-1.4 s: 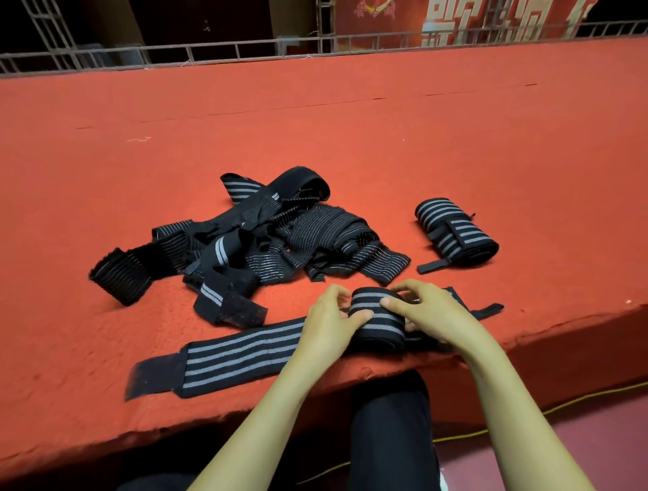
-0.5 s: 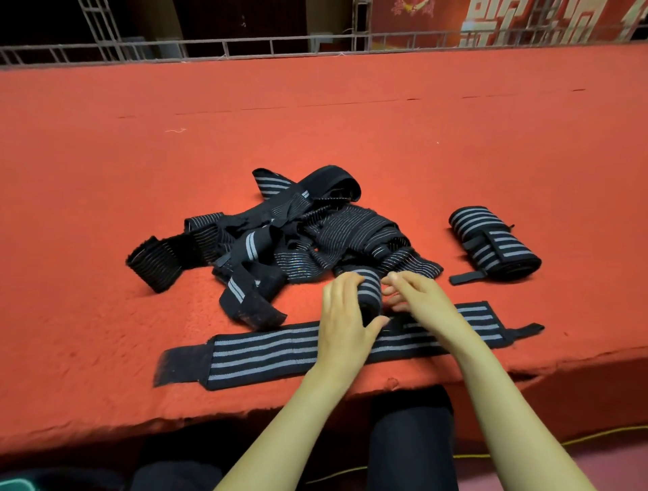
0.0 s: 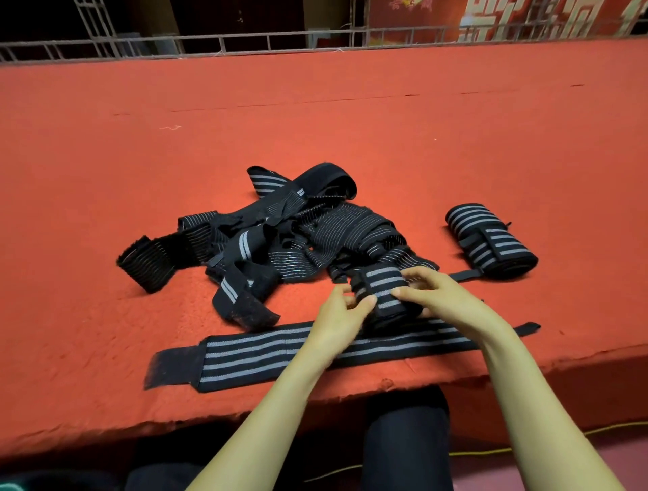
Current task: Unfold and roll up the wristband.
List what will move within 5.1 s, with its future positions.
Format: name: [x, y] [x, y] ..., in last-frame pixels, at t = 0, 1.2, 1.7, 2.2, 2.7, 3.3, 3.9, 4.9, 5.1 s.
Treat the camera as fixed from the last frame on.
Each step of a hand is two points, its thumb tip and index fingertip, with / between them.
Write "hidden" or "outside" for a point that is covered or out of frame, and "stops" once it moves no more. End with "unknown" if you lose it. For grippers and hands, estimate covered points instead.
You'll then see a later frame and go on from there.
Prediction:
rolled black wristband with wide grey stripes: [387, 296] [429, 277] [502, 278] [516, 296] [515, 294] [528, 290] stops
black pinstriped wristband: [162, 258] [162, 258] [162, 258] [162, 258] [162, 258] [162, 258] [185, 249] [266, 231] [256, 228]
black wristband with two grey stripes: [243, 275] [243, 275] [243, 275] [243, 275] [243, 275] [243, 275] [231, 257] [165, 255] [165, 255]
left hand: [376, 297]/[358, 283] [440, 272]/[428, 264] [504, 265]/[497, 270] [526, 273]/[484, 250] [512, 304]/[511, 277] [279, 279]/[276, 263] [163, 256]/[171, 247] [253, 274]/[263, 259] [218, 279]/[226, 258]
right hand: [390, 291]/[393, 276] [443, 267]/[445, 256] [509, 251]/[516, 253] [527, 265]/[533, 268] [528, 287]/[528, 270] [344, 277]/[341, 254] [262, 289]/[259, 253] [286, 285]/[287, 260] [268, 264]/[271, 261]

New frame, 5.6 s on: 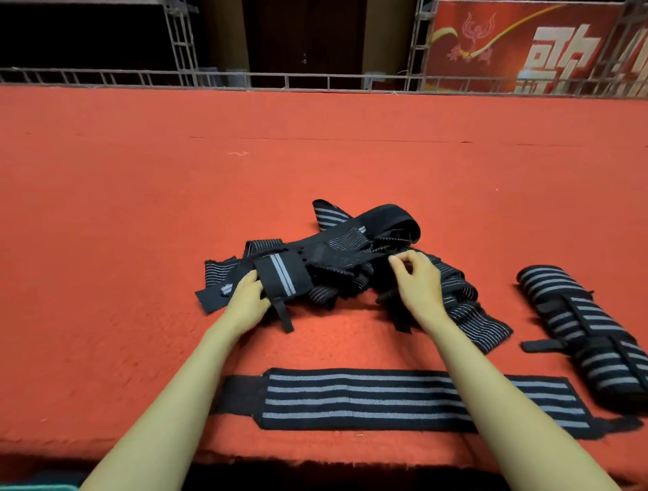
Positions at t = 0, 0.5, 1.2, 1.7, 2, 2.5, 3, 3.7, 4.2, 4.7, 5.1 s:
black pinstriped wristband: [349, 260] [356, 278] [345, 291] [384, 266] [367, 264] [346, 277] [333, 272] [364, 339] [374, 356] [378, 357] [382, 362]
black wristband with two grey stripes: [275, 277] [251, 288] [251, 288] [230, 294] [251, 290] stops
left hand: [261, 298]/[275, 280] [339, 290]/[316, 269] [328, 272]/[328, 271] [273, 276]/[254, 247] [374, 292]/[358, 245] [320, 251]/[316, 250] [273, 278]/[278, 279] [289, 334]/[289, 337] [277, 358]/[281, 343] [278, 356]/[286, 353] [263, 368]/[278, 368]
right hand: [393, 256]/[390, 264] [377, 272]/[377, 278] [349, 296]/[359, 283] [399, 243]/[392, 241] [390, 240]/[387, 240] [390, 315]/[388, 298] [435, 247]/[426, 246] [439, 341]/[447, 328] [452, 363]/[463, 345] [464, 365]/[489, 344] [478, 392]/[500, 373]

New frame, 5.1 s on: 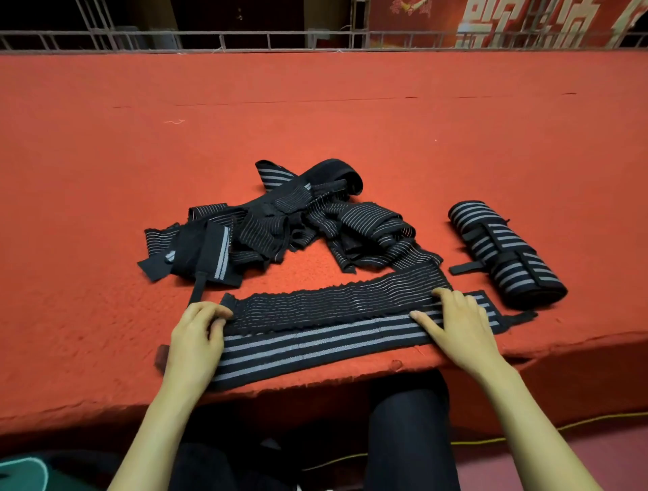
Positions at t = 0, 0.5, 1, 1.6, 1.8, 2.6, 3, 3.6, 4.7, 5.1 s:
black pinstriped wristband with velcro patch: [373, 225] [373, 225] [373, 225] [373, 225] [373, 225] [373, 225] [360, 217] [375, 217] [349, 228] [342, 230]
left hand: [218, 321]/[232, 318] [222, 303]/[222, 285] [225, 325]/[220, 300] [221, 324]/[220, 297] [221, 324]/[222, 302] [313, 301]/[309, 297] [347, 238]/[347, 222] [367, 244]/[348, 217] [327, 246]/[318, 246] [267, 239]/[281, 225]
right hand: [414, 312]/[433, 295] [409, 286]/[437, 272] [413, 307]/[435, 295] [408, 291]/[424, 285] [410, 281]/[432, 261] [384, 291]/[388, 285] [357, 226]/[363, 209] [398, 218]/[397, 218] [360, 238]/[368, 229] [423, 221]/[432, 219]

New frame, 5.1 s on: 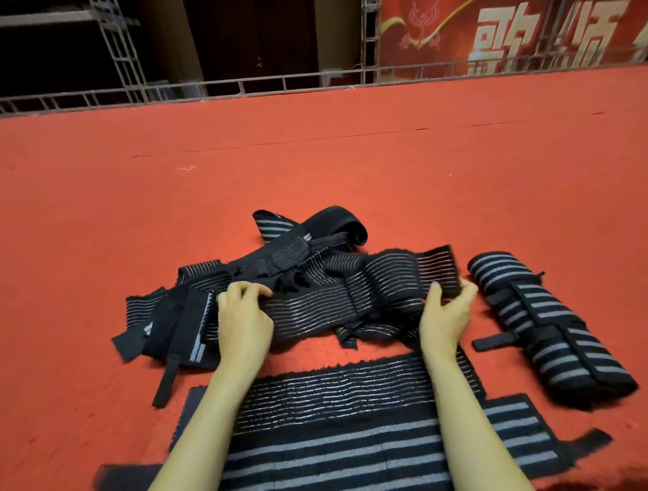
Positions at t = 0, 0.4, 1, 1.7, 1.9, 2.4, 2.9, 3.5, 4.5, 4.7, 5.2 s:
black pinstriped wristband with velcro patch: [334, 304] [348, 298] [323, 282] [356, 278] [348, 283] [305, 302] [291, 311] [273, 335] [309, 378] [313, 375] [320, 398]
left hand: [249, 312]/[267, 293] [343, 298]/[329, 273] [286, 270]/[281, 267] [348, 276]/[331, 263] [340, 268]/[334, 266] [291, 267]/[290, 264] [283, 280]/[291, 261] [257, 309]/[269, 298] [185, 405]/[187, 376] [185, 414]/[185, 373] [180, 419]/[191, 383]
right hand: [434, 283]/[446, 281] [351, 318]/[363, 281] [406, 288]/[414, 289] [362, 303]/[359, 281] [362, 304]/[358, 281] [361, 304]/[362, 290] [337, 278]/[330, 276] [295, 347]/[287, 307] [416, 345]/[425, 325] [446, 332]/[455, 319] [456, 363]/[465, 346]

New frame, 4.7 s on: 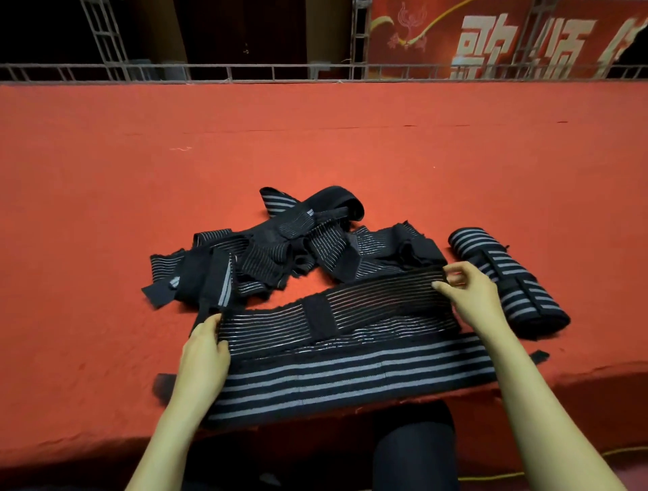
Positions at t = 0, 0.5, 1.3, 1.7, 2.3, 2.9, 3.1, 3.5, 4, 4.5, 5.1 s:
black pinstriped wristband: [380, 332] hidden hidden hidden hidden hidden [232, 336] [244, 337] [250, 334] [271, 335] [285, 330]
black pinstriped wristband with velcro patch: [326, 315] [331, 334] [330, 335] [329, 335] [346, 329] [344, 329] [345, 330] [354, 329] [355, 328] [371, 325] [379, 323]
left hand: [219, 344]/[216, 314] [217, 347]/[222, 321] [218, 352]/[225, 322] [221, 349]/[223, 323] [219, 350]/[220, 327] [223, 344]/[213, 337] [231, 345]/[228, 336] [242, 347]/[247, 331] [252, 348]/[254, 335] [267, 349]/[273, 331] [289, 338]/[289, 321]
right hand: [433, 283]/[441, 273] [440, 309]/[447, 296] [444, 310]/[445, 301] [398, 316]/[398, 305] [282, 348]/[277, 323] [283, 352]/[267, 342] [283, 351]/[268, 341] [285, 345]/[292, 346] [284, 346]/[289, 342] [307, 345]/[309, 336] [311, 339]/[314, 341]

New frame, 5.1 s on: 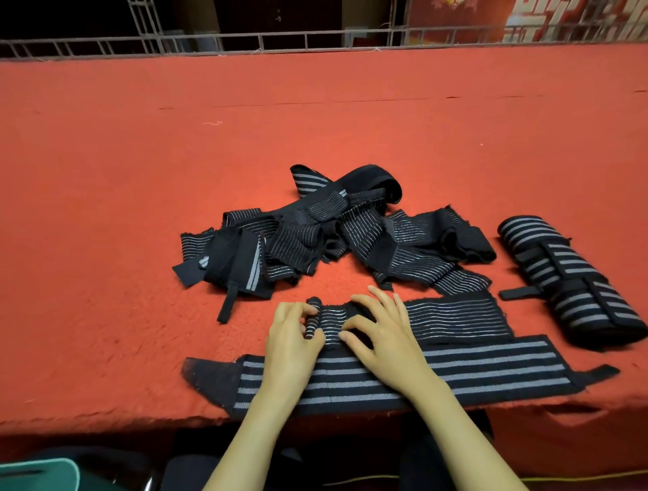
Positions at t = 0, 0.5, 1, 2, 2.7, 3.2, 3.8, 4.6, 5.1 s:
black pinstriped wristband: [314, 318] [329, 318] [288, 319] [315, 320] [289, 317] [317, 313] [324, 314] [318, 314] [324, 314]
black pinstriped wristband with velcro patch: [417, 319] [421, 319] [342, 326] [347, 320] [329, 324] [343, 318] [345, 316] [340, 319] [347, 322]
left hand: [319, 328]/[319, 310] [338, 331]/[323, 310] [291, 327]/[282, 311] [320, 329]/[302, 309] [291, 320]/[277, 312] [322, 329]/[337, 317] [330, 327]/[316, 308] [322, 325]/[332, 321] [334, 325]/[312, 305]
right hand: [342, 331]/[344, 332] [350, 329]/[348, 329] [338, 335]/[342, 328] [338, 339]/[331, 330] [335, 341]/[336, 329] [340, 337]/[341, 328] [345, 337]/[342, 327] [346, 329]/[345, 309] [373, 316]/[397, 303]

